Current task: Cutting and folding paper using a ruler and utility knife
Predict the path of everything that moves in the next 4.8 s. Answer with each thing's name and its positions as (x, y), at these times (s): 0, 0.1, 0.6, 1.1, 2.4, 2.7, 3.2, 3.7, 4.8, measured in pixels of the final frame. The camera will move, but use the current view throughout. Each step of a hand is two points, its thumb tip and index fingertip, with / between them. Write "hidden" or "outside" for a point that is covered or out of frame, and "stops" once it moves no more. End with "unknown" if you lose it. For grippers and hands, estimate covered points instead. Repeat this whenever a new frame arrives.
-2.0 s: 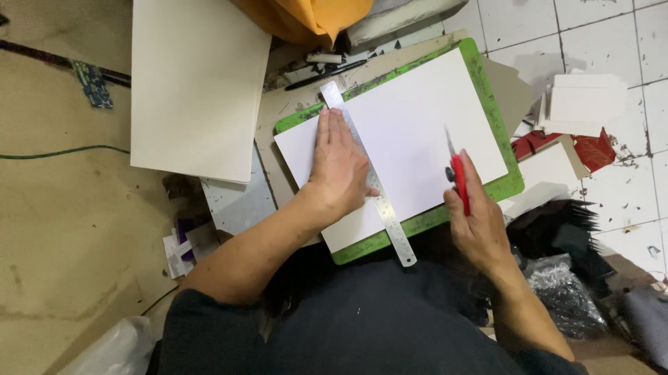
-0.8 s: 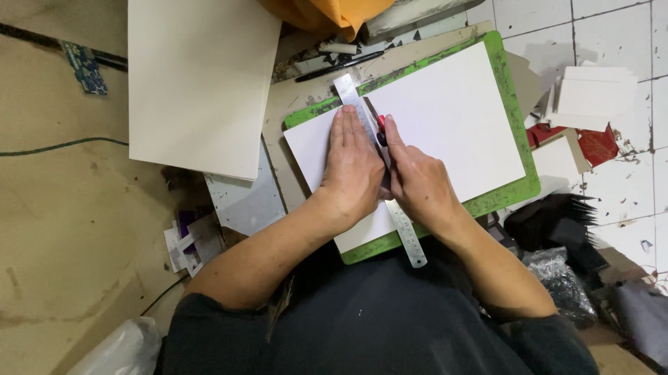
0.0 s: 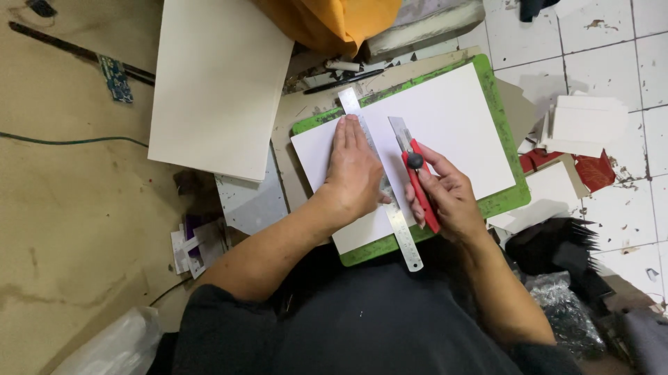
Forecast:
red utility knife: (414, 170) (417, 174) (422, 180) (414, 153) (373, 137) (408, 224) (433, 248) (373, 132) (401, 158)
left hand: (386, 203)/(361, 139) (386, 204)/(360, 140) (386, 203)/(359, 139) (385, 201)/(358, 140) (375, 188)/(357, 132) (387, 198)/(360, 132) (385, 197)/(360, 130) (376, 193)/(356, 133) (385, 200)/(361, 132)
right hand: (422, 171)/(413, 143) (425, 177)/(416, 149) (428, 184)/(418, 155) (414, 175)/(419, 141) (376, 177)/(380, 131) (423, 263)/(417, 224) (459, 297)/(439, 247) (384, 168)/(381, 126) (412, 197)/(409, 152)

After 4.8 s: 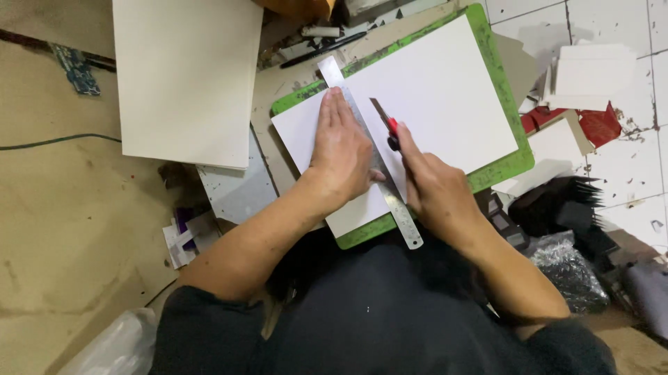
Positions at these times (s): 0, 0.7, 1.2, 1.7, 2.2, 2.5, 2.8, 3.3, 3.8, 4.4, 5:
red utility knife: (394, 131) (390, 166) (433, 232) (387, 115) (359, 109) (409, 210) (426, 236) (363, 107) (408, 207) (389, 141) (377, 147)
right hand: (408, 173)/(402, 124) (402, 207)/(395, 162) (466, 287)/(438, 231) (395, 148)/(391, 108) (367, 161)/(363, 105) (431, 257)/(416, 210) (455, 288)/(434, 237) (372, 148)/(369, 99) (426, 254)/(414, 208) (392, 182)/(396, 135) (375, 186)/(380, 144)

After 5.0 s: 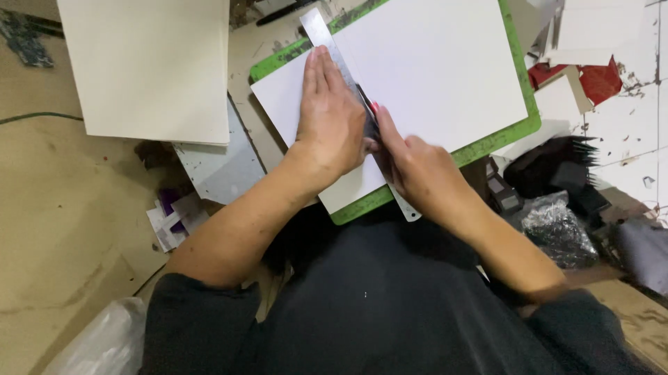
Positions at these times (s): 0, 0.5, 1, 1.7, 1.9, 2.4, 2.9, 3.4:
red utility knife: (374, 111) (432, 204) (352, 59) (421, 207) (434, 199) (349, 57) (406, 179) (426, 159)
right hand: (373, 155)/(377, 107) (465, 256)/(439, 203) (371, 106)/(357, 48) (442, 257)/(428, 209) (460, 245)/(441, 193) (365, 105)/(355, 49) (426, 226)/(412, 178) (442, 207)/(437, 154)

